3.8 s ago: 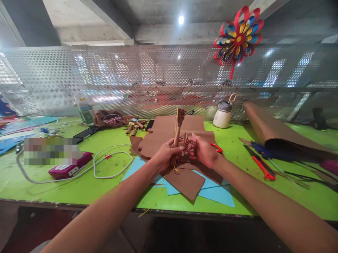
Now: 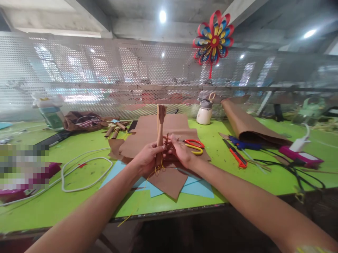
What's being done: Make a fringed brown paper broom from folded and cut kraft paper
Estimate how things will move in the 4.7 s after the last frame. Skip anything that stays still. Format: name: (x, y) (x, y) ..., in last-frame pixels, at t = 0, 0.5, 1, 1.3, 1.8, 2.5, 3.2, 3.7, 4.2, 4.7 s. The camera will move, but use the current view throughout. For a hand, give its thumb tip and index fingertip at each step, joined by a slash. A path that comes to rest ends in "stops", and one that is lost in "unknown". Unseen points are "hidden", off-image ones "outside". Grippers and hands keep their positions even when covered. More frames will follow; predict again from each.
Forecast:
fringed brown paper broom with yellow string: (160, 131) (153, 130) (156, 129) (157, 130) (155, 135) (156, 134) (157, 134) (159, 135) (161, 135) (163, 134)
blue hot glue gun: (240, 143) (240, 143) (240, 143) (240, 143) (240, 143) (239, 143) (240, 127) (189, 127) (180, 147) (180, 146)
small fringed brown paper piece: (167, 140) (160, 137) (162, 138) (163, 138) (162, 143) (163, 142) (163, 142) (168, 144) hidden hidden
left hand: (167, 149)/(170, 144) (163, 144)/(163, 141) (164, 145)/(163, 142) (164, 146)/(163, 144) (162, 148)/(161, 146) (163, 148)/(162, 146) (163, 149)/(161, 148) (165, 151)/(163, 151) stops
right hand: (170, 137)/(162, 139) (165, 142)/(161, 141) (166, 145)/(169, 147) (166, 145)/(168, 148) (183, 135)/(182, 138) (247, 146)/(239, 142) (238, 138)/(236, 132) (191, 135)/(188, 139) (182, 154)/(180, 155) (182, 154)/(182, 158)

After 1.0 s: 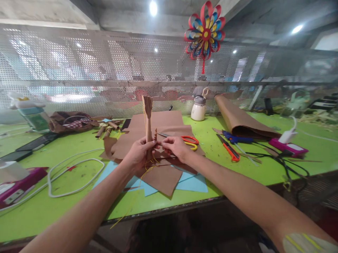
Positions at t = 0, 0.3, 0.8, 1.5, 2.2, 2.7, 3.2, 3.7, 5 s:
fringed brown paper broom with yellow string: (148, 127) (150, 128) (149, 134) (150, 133) (150, 133) (152, 134) (155, 133) (157, 133) (158, 132)
blue hot glue gun: (233, 138) (233, 138) (233, 138) (233, 138) (233, 122) (179, 124) (171, 145) stops
small fringed brown paper piece: (156, 136) (157, 137) (156, 141) (157, 140) (157, 141) (162, 143) hidden hidden hidden
left hand: (158, 143)/(157, 141) (158, 144)/(157, 143) (156, 147)/(155, 144) (157, 147)/(156, 144) (157, 148)/(156, 146) (159, 149)/(158, 150) stops
right hand: (160, 144)/(163, 146) (160, 144)/(162, 147) (177, 133)/(176, 136) (240, 141)/(233, 137) (230, 133)/(229, 128) (185, 132)/(181, 137) (176, 152)/(174, 153) (176, 152)/(177, 156) (177, 153)/(177, 155)

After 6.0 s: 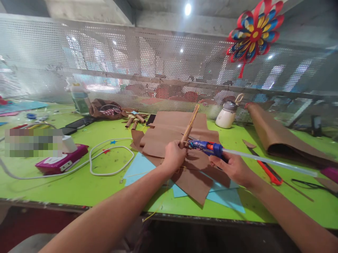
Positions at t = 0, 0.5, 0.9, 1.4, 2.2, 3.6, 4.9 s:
fringed brown paper broom with yellow string: (187, 131) (188, 131) (188, 131) (187, 131) (179, 130) (185, 128) (194, 132)
blue hot glue gun: (210, 149) (210, 150) (210, 150) (209, 151) (223, 135) (231, 154) (231, 154)
left hand: (184, 150)/(186, 150) (185, 151)/(185, 150) (185, 151)/(185, 150) (184, 150)/(185, 152) (184, 148)/(184, 147) (192, 146)/(190, 145) (189, 151)/(188, 152)
right hand: (211, 158)/(209, 160) (211, 159)/(209, 160) (211, 160)/(209, 161) (210, 162)/(204, 154) (222, 143)/(222, 135) (191, 141)/(191, 142) (192, 141)/(193, 142)

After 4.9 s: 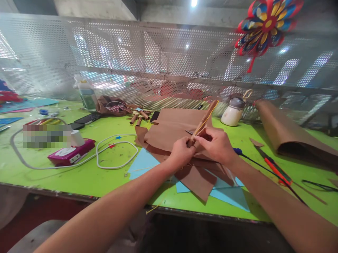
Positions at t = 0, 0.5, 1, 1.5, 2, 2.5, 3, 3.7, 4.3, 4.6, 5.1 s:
fringed brown paper broom with yellow string: (199, 129) (198, 129) (198, 130) (198, 130) (198, 130) (197, 130) (199, 130) (200, 130) (200, 128) (199, 126) (206, 124)
left hand: (193, 148)/(192, 149) (193, 148)/(193, 149) (195, 147)/(194, 149) (194, 141)/(196, 148) (194, 144)/(196, 147) (193, 143)/(195, 148) (194, 144)/(196, 148) (193, 143)/(196, 149) (193, 140)/(198, 146) (192, 139)/(199, 144) (196, 142)/(199, 146)
right hand: (196, 137)/(197, 139) (197, 138)/(198, 140) (198, 139)/(197, 141) (197, 139)/(197, 141) (197, 139)/(197, 141) (199, 135)/(199, 128) (201, 132)/(199, 135) (202, 131)/(200, 134) (213, 124)/(208, 127) (206, 130)/(205, 134) (203, 132)/(198, 131)

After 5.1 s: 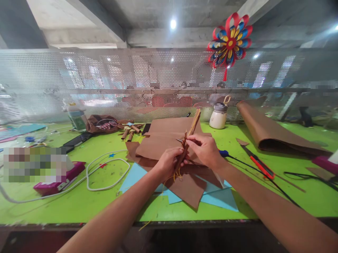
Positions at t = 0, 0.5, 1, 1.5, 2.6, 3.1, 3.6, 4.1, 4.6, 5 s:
fringed brown paper broom with yellow string: (190, 134) (191, 135) (191, 135) (187, 136) (174, 128) (172, 129) (174, 127) (177, 134) stops
small fringed brown paper piece: (185, 140) (185, 140) (186, 139) (181, 139) (165, 131) (164, 130) (166, 130) (170, 134) stops
small fringed brown paper piece: hidden hidden hidden hidden (186, 150) (184, 144) (190, 139) (194, 140) (192, 140) (191, 142)
left hand: (183, 151)/(187, 154) (184, 152)/(188, 155) (184, 152)/(188, 156) (183, 151)/(186, 153) (180, 146)/(181, 144) (176, 144)/(181, 140) (177, 142)/(181, 137) (185, 149)/(183, 152) (187, 150)/(185, 154) (185, 150)/(186, 151)
right hand: (188, 142)/(184, 141) (189, 142)/(186, 143) (189, 142)/(186, 143) (190, 140)/(188, 142) (188, 146)/(186, 145) (187, 149)/(184, 144) (195, 139)/(194, 137) (191, 142)/(192, 142) (189, 144)/(190, 144) (190, 146)/(189, 145)

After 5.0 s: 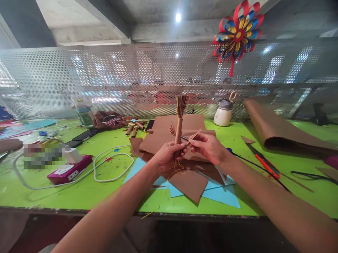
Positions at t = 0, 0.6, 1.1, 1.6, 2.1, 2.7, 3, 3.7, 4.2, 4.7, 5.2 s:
fringed brown paper broom with yellow string: (179, 129) (181, 130) (172, 129) (165, 127) (172, 128) (174, 129) stops
blue hot glue gun: (229, 150) (229, 150) (210, 149) (210, 143) (205, 138) (199, 138) stops
small fringed brown paper piece: (173, 130) (173, 130) (166, 128) (159, 127) (167, 130) (168, 131) stops
small fringed brown paper piece: (193, 138) (192, 137) (184, 135) (180, 132) (187, 134) hidden hidden hidden hidden hidden hidden
left hand: (187, 146)/(187, 147) (188, 147)/(186, 150) (183, 145)/(181, 145) (180, 143)/(179, 143) (184, 146)/(183, 146) (185, 147)/(184, 147) stops
right hand: (192, 142)/(191, 141) (187, 143)/(189, 144) (215, 152)/(211, 152) (212, 148)/(209, 144) (213, 141)/(204, 143) (203, 143)/(200, 145) (203, 144)/(200, 145) (204, 144)/(203, 148) (205, 144)/(205, 150) (204, 144)/(205, 150) (204, 144)/(201, 145)

